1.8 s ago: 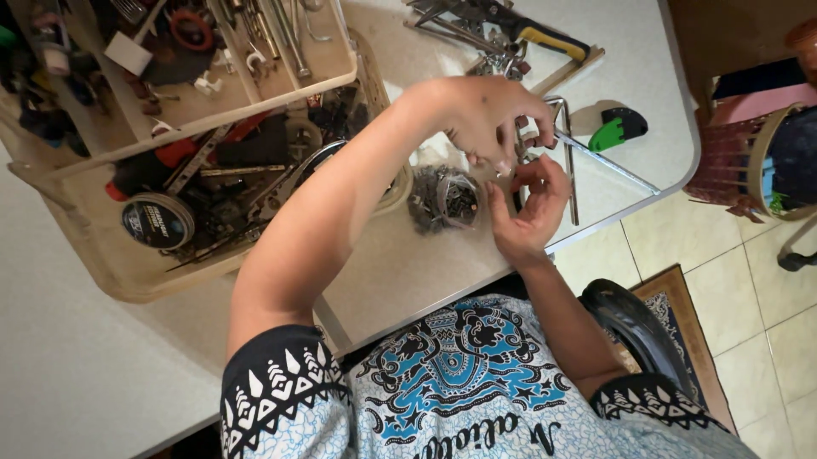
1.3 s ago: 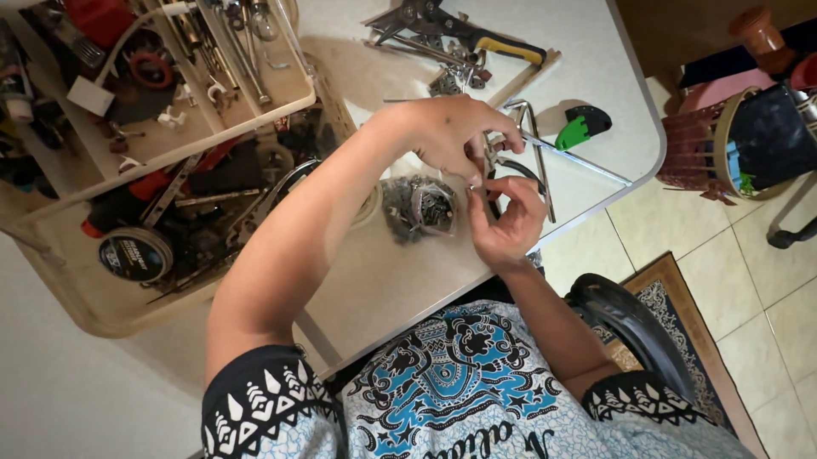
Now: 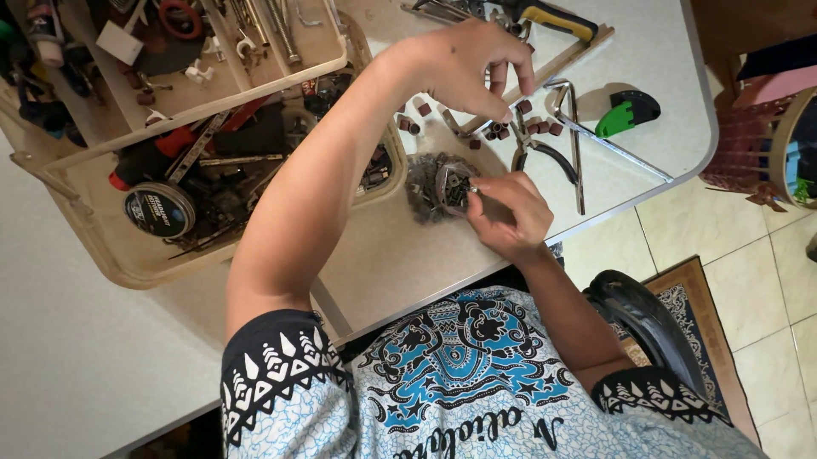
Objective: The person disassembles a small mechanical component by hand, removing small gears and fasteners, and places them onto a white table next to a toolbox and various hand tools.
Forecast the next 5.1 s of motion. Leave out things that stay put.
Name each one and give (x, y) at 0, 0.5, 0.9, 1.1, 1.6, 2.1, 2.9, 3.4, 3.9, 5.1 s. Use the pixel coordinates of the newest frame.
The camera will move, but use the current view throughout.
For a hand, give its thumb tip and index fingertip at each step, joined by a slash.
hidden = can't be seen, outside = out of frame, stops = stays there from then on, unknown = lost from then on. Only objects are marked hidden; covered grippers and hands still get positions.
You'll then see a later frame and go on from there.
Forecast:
left hand: (498, 118)/(523, 91) (519, 97)/(519, 70) unknown
right hand: (471, 192)/(482, 185) (464, 198)/(476, 197) (472, 192)/(481, 191) (475, 190)/(483, 190) (477, 189)/(484, 184) (487, 175)/(493, 170) (486, 170)/(490, 164) (490, 174)/(495, 168) (504, 171)/(530, 148) (490, 173)/(494, 164)

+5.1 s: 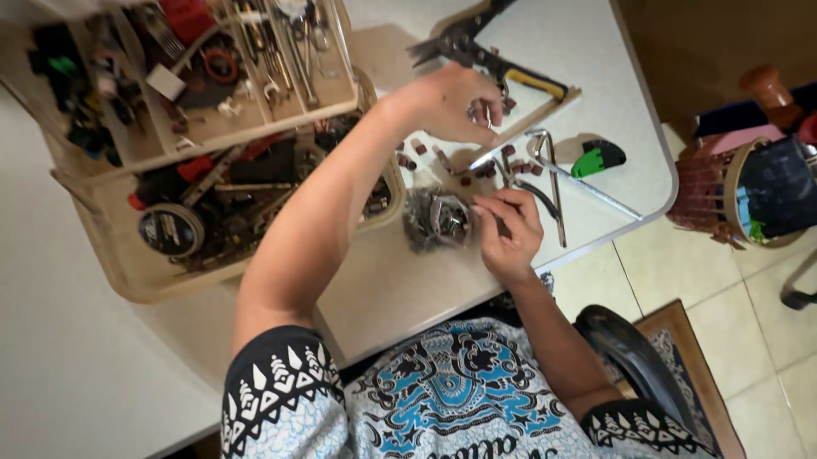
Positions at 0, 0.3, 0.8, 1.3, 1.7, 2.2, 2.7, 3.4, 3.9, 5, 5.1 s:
left hand: (491, 143)/(490, 120) (486, 136)/(488, 114) (483, 141)/(486, 117) (477, 105)/(479, 85) (448, 109)/(459, 107) (442, 107)/(446, 109) (450, 100)/(443, 99) (442, 123)/(448, 121) (456, 130)/(461, 115) (489, 140)/(493, 133) (492, 146)/(495, 137)
right hand: (479, 207)/(481, 199) (471, 217)/(468, 210) (472, 218)/(469, 212) (469, 217)/(467, 213) (468, 218)/(463, 213) (467, 218)/(464, 210) (472, 215)/(473, 207) (475, 213)/(483, 190) (474, 212)/(478, 191) (502, 154)/(508, 138) (506, 155)/(511, 145)

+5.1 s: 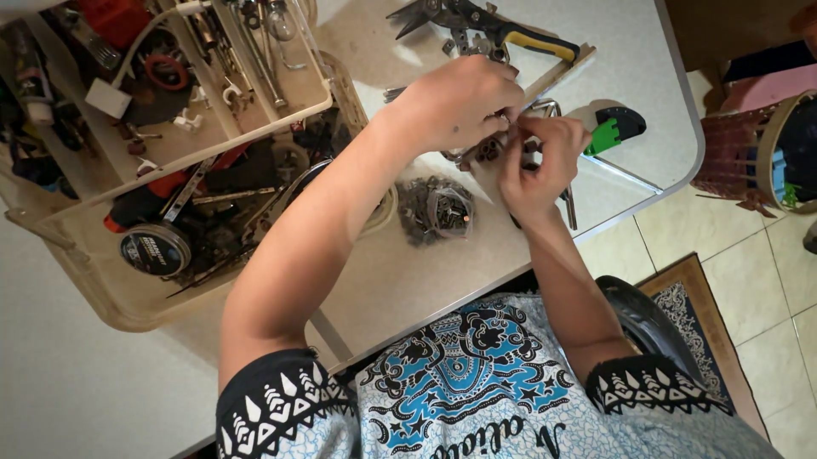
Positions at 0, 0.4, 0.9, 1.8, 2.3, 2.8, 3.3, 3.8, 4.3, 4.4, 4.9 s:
small dark bolt: (509, 122) (503, 145) (487, 133) (490, 153) (465, 215) hidden hidden hidden hidden hidden hidden
left hand: (500, 127)/(504, 117) (490, 146)/(497, 137) (483, 148)/(479, 132) (469, 89)/(462, 68) (437, 102)/(467, 78) (448, 95)/(469, 72) (456, 92)/(465, 76) (447, 94)/(458, 82) (437, 104)/(451, 100) (439, 95)/(453, 98) (473, 114)/(491, 112)
right hand: (516, 135)/(522, 125) (496, 149)/(513, 142) (487, 144)/(497, 140) (499, 149)/(501, 147) (474, 214)/(473, 211) (475, 209)/(472, 205) (473, 216)/(472, 212) (476, 212)/(480, 208) (505, 190)/(511, 187) (520, 167)/(527, 165) (514, 143)/(520, 140)

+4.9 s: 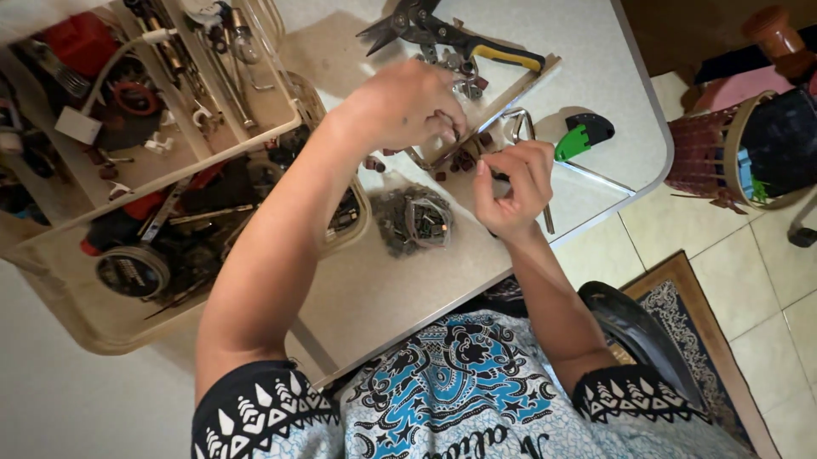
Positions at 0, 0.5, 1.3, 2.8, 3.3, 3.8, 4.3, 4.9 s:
left hand: (444, 133)/(461, 131) (468, 142)/(484, 134) (472, 146)/(485, 132) (469, 148)/(491, 131) (454, 96)/(475, 88) (463, 101)/(469, 94) (465, 108)/(477, 92) (446, 103)/(459, 102)
right hand: (484, 161)/(488, 158) (476, 163)/(494, 149) (482, 152)/(495, 136) (487, 158)/(495, 153) (458, 191)/(459, 183) (455, 232)/(451, 226) (451, 238)/(438, 219) (451, 235)/(447, 215)

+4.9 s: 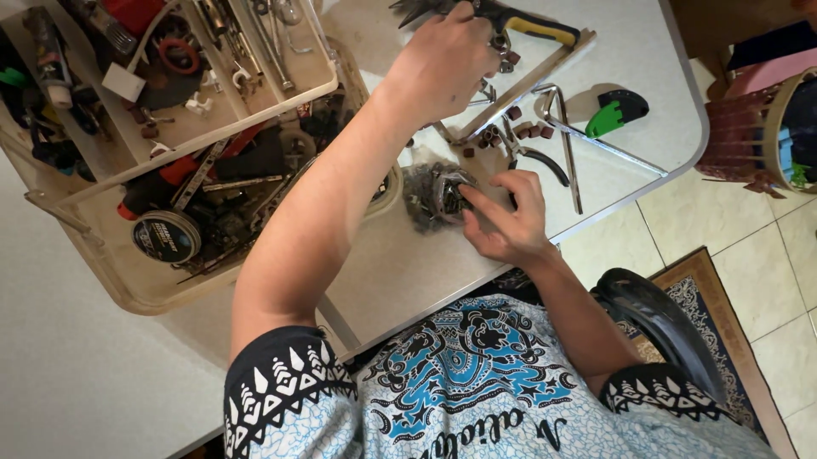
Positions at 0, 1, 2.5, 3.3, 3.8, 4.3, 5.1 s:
left hand: (469, 76)/(482, 75) (457, 87)/(463, 85) (453, 87)/(459, 85) (512, 98)/(522, 86) (497, 119)/(515, 106) (493, 129)/(506, 116) (501, 146)/(507, 111)
right hand: (470, 210)/(468, 189) (485, 202)/(503, 172) (501, 196)/(505, 174) (512, 124)/(540, 101) (517, 128)/(533, 120) (510, 138)/(519, 129) (510, 141)/(520, 137)

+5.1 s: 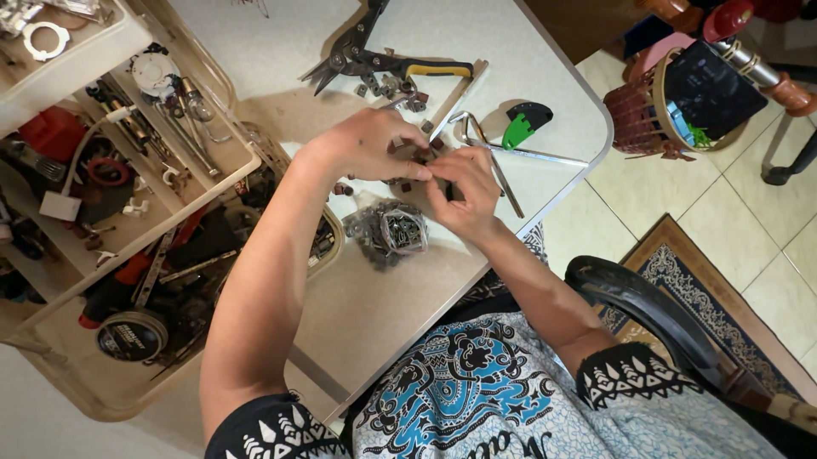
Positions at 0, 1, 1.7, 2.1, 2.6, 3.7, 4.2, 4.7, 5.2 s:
L-shaped steel socket wrench: hidden hidden hidden (315, 145) (318, 147) (349, 123) (349, 123) (349, 123) hidden
left hand: (423, 179)/(423, 147) (418, 162)/(419, 133) (389, 146)/(406, 124) (384, 136)/(386, 134) (385, 135)/(385, 135) (417, 174)/(424, 169) (417, 181)/(428, 165) (410, 195)/(429, 160) (417, 138)/(408, 129)
right hand: (429, 173)/(433, 168) (420, 241)/(406, 236) (442, 186)/(439, 176) (440, 189)/(436, 178) (444, 185)/(440, 176) (438, 188)/(439, 168) (429, 189)/(430, 181) (426, 206)/(429, 196) (408, 237)/(405, 226)

